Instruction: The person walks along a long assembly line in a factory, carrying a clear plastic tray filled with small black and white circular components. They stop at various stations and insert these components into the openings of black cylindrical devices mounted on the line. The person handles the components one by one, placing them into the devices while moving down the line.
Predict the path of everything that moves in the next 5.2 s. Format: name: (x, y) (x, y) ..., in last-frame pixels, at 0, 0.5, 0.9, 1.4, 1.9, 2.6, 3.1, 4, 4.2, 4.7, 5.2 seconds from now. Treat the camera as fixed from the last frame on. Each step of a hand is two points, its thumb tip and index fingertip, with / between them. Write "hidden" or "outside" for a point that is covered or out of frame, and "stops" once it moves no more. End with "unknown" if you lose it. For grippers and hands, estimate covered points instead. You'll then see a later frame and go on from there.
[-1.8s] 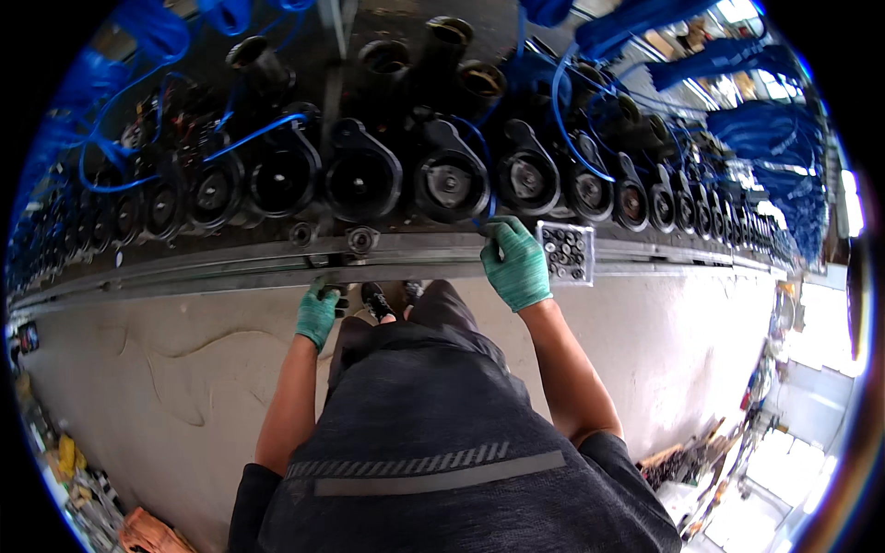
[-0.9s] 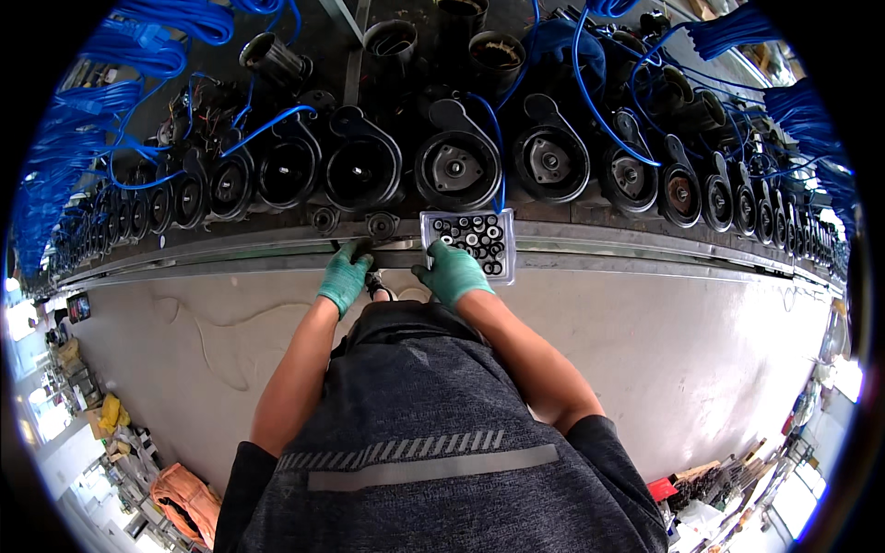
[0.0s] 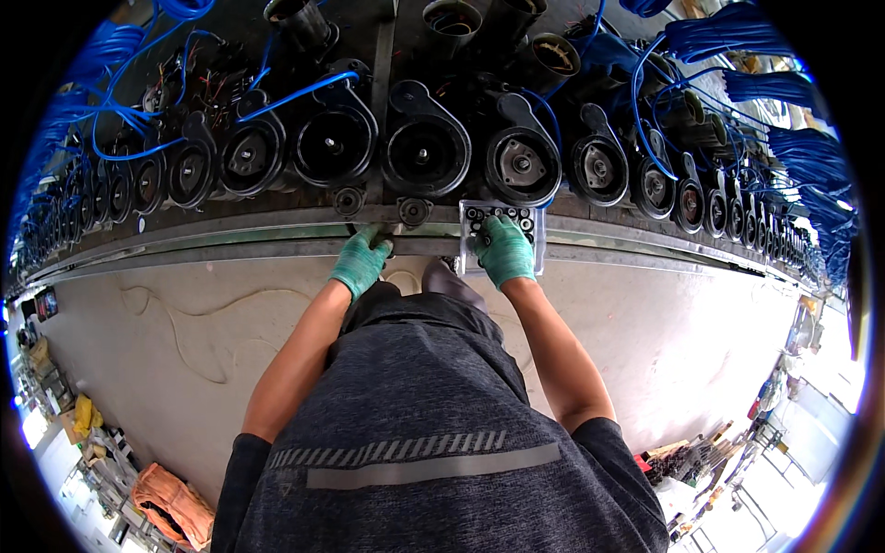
grey metal cover plate: (412, 212) (416, 214) (416, 215) (419, 219) (419, 212) (422, 148) stops
grey metal cover plate: (348, 200) (348, 200) (348, 200) (348, 200) (348, 200) (348, 200) (348, 200) (360, 206) (364, 205) stops
black and white seal ring: hidden (418, 215) (419, 214) (420, 214) (421, 214) (426, 146) hidden hidden hidden hidden hidden
left hand: (389, 242)/(389, 225) (399, 223)/(399, 208) (406, 216)/(401, 206) (413, 217)/(400, 205) (407, 214)/(400, 202) (337, 239)/(337, 232) (335, 238)/(335, 229) (341, 214)/(337, 193) (349, 208)/(349, 190) (357, 205)/(346, 189) (345, 202)/(346, 186)
right hand: (479, 239)/(484, 232) (422, 216)/(427, 208) (426, 214)/(431, 210) (422, 214)/(430, 209) (437, 210)/(441, 196) (445, 170)/(440, 158) (496, 262)/(503, 249) (363, 203)/(366, 202) (365, 199)/(371, 198) (361, 203)/(371, 203) (373, 202)/(383, 184)

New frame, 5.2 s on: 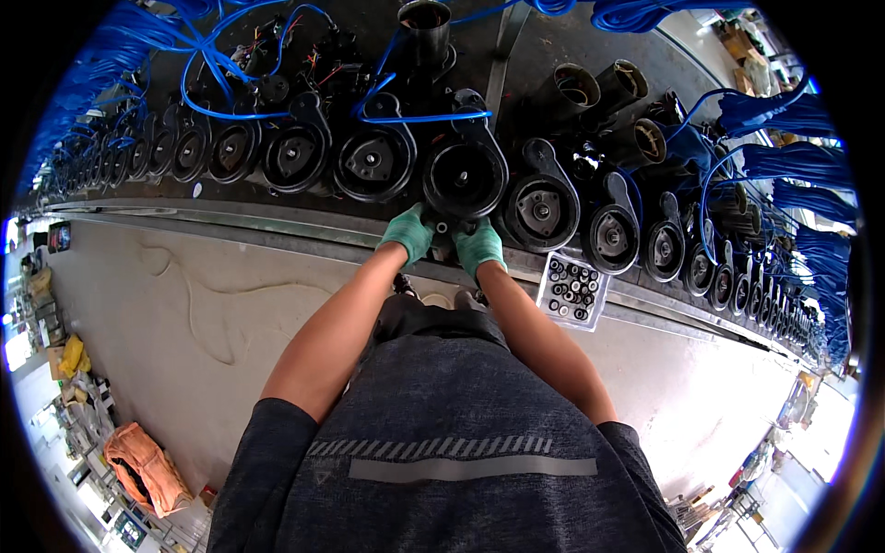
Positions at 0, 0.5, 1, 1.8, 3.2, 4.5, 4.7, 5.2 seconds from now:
clear plastic tray of seal rings: (573, 290) (573, 290) (573, 290) (571, 294) (130, 400) (55, 356) (53, 352) (41, 337)
grey metal cover plate: (441, 228) (440, 247) (459, 166) (439, 175) hidden hidden hidden hidden
black and white seal ring: (441, 227) (451, 205) (467, 170) hidden hidden hidden hidden hidden
left hand: (430, 225)/(432, 209) (386, 250)/(394, 228) (393, 273)/(396, 256) (539, 287)/(532, 269) (157, 420)/(159, 400) (66, 366)/(69, 360) (63, 361)/(66, 356) (50, 344)/(52, 340)
right hand: (454, 231)/(465, 216) (452, 255)/(453, 240) (483, 205)/(477, 191) (585, 311)/(588, 310) (204, 252)/(208, 245) (116, 258)/(122, 252) (76, 280)/(79, 276) (94, 267)/(97, 264)

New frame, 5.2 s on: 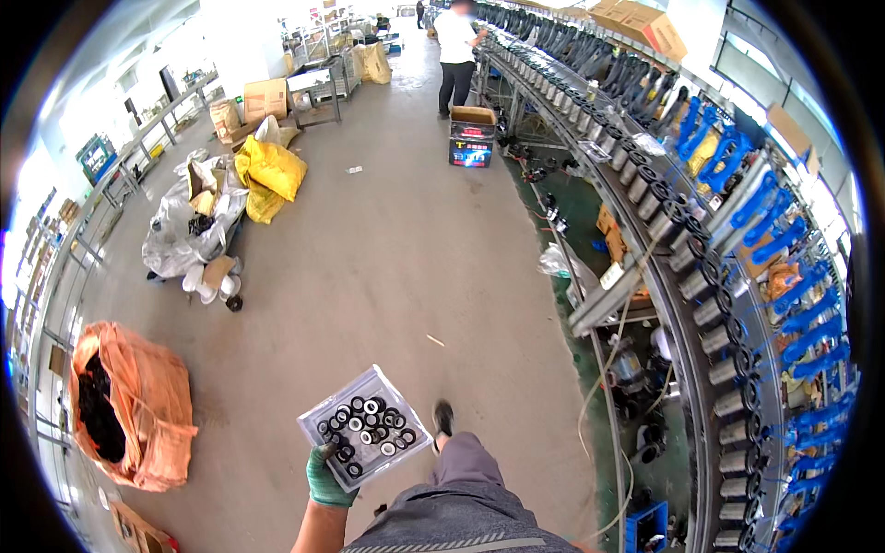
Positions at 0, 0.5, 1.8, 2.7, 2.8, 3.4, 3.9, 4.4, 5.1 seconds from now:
clear plastic tray of seal rings: (364, 427) (319, 214) (365, 67) (393, 44) (402, 40) (422, 32) (447, 30) (467, 30) (479, 31)
left hand: (331, 446)/(342, 417) (299, 217)/(310, 214) (358, 67)/(363, 68) (388, 41)/(392, 44) (396, 38)/(401, 41) (417, 29)/(421, 32) (444, 27)/(448, 31) (465, 27)/(469, 32) (476, 28)/(480, 33)
right hand: (554, 521)/(556, 526) (461, 243)/(462, 248) (439, 106)/(442, 109) (430, 67)/(431, 69) (432, 81)/(433, 84) (446, 73)/(446, 75) (450, 27)/(453, 26) (469, 29)/(471, 29) (480, 30)/(483, 30)

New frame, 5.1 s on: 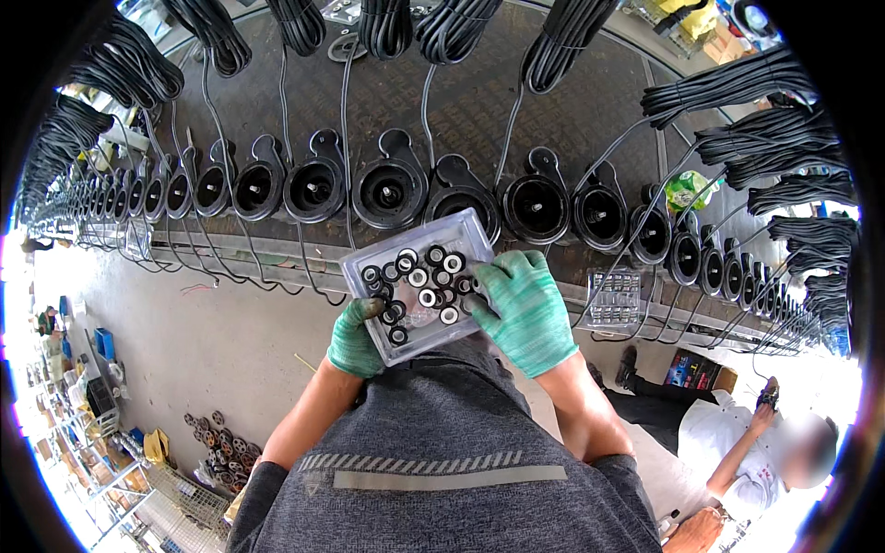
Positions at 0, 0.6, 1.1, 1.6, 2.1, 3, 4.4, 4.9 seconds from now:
clear plastic tray of seal rings: (419, 286) (392, 285) (394, 287) (389, 291) (364, 285) (345, 287) (258, 283) (239, 278)
black and white seal ring: (470, 303) (558, 213) hidden hidden hidden hidden hidden hidden
black and white seal ring: (454, 263) (419, 262) (422, 261) (427, 261) (474, 218) hidden hidden hidden
black and white seal ring: hidden hidden hidden hidden hidden hidden (296, 287) (316, 186)
black and white seal ring: (449, 315) (417, 312) (420, 313) (417, 316) (388, 309) (380, 308) (281, 299) (259, 292)
left hand: (379, 307)/(409, 269) (350, 309)/(378, 271) (353, 307)/(380, 273) (352, 308)/(382, 270) (322, 307)/(350, 277) (314, 305)/(344, 273) (233, 306)/(261, 274) (210, 305)/(233, 274)
right hand: (477, 299)/(478, 274) (563, 213)/(563, 207) (511, 220)/(512, 200) (433, 274)/(429, 246) (473, 222)/(480, 207) (390, 284)/(388, 265) (308, 295)/(303, 279) (325, 187)/(324, 179)

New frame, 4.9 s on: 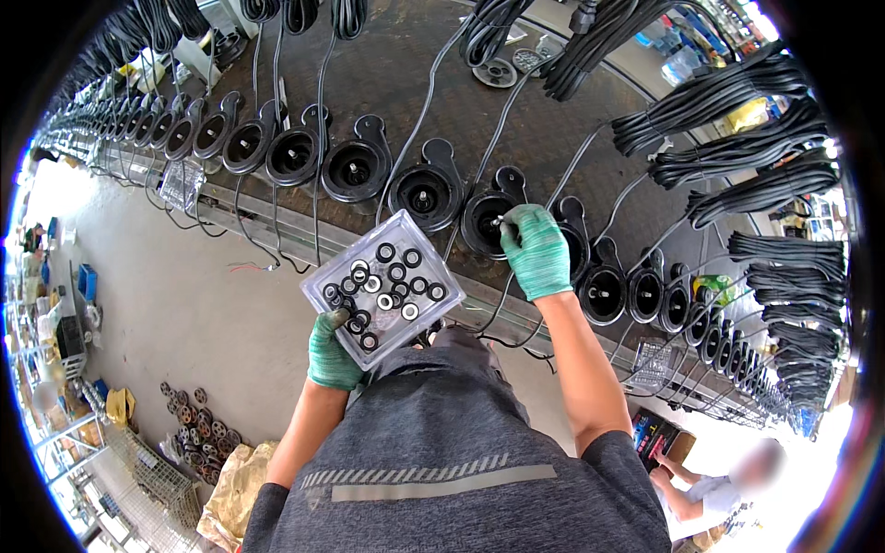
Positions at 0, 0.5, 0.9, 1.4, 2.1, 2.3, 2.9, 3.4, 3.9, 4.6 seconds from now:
clear plastic tray of seal rings: (383, 289) (372, 268) (332, 263) (322, 269) (314, 279) (311, 275) (304, 274) (270, 274) (242, 264) (223, 258)
black and white seal ring: hidden (425, 271) (385, 277) (405, 241) (431, 200) (425, 198) stops
black and white seal ring: (409, 311) (398, 291) (357, 289) (348, 295) (337, 300) (336, 296) (358, 218) (376, 166) hidden hidden
black and white seal ring: hidden hidden hidden hidden hidden hidden hidden (310, 271) (278, 263) (294, 150)
left hand: (343, 313)/(365, 278) (331, 290)/(352, 262) (293, 275)/(328, 250) (286, 281)/(320, 256) (277, 298)/(301, 275) (275, 292)/(301, 268) (274, 288)/(301, 266) (239, 293)/(264, 270) (213, 280)/(242, 255) (194, 277)/(218, 255)
right hand: (508, 226)/(512, 218) (470, 268)/(460, 254) (399, 278)/(402, 270) (387, 296)/(376, 284) (436, 204)/(431, 192) (434, 213)/(427, 200) (324, 299)/(327, 283) (372, 166)/(372, 158) (279, 251)/(274, 234) (297, 160)/(296, 150)

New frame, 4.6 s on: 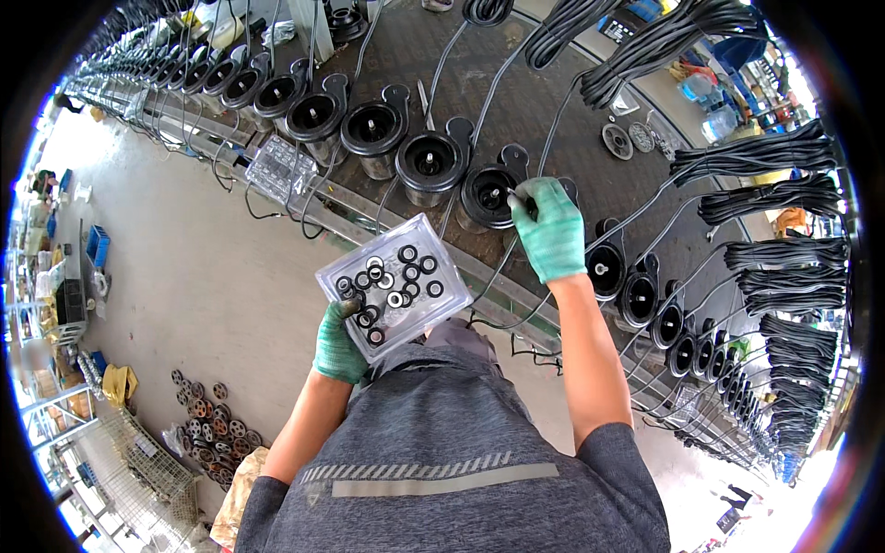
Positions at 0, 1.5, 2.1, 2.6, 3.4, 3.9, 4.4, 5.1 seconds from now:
clear plastic tray of seal rings: (394, 288) (337, 221) (336, 225) (324, 224) (262, 232) (249, 198) (246, 181) (225, 164)
black and white seal ring: hidden (376, 199) (442, 154) hidden hidden hidden hidden hidden
black and white seal ring: hidden (358, 209) (369, 204) (357, 199) (393, 129) hidden hidden hidden
black and white seal ring: (434, 289) (387, 230) (383, 231) (372, 225) (298, 235) (285, 199) hidden hidden
left hand: (355, 304)/(378, 279) (300, 230)/(332, 217) (297, 236)/(323, 223) (286, 235)/(312, 220) (228, 246)/(254, 230) (215, 207)/(243, 196) (216, 187)/(245, 178) (196, 169)/(220, 162)
right hand: (514, 207)/(517, 196) (386, 215)/(387, 197) (444, 155)/(446, 145) (401, 183)/(393, 162) (394, 128)/(396, 120) (283, 172)/(276, 165) (283, 174)/(279, 170) (300, 126)/(295, 115)

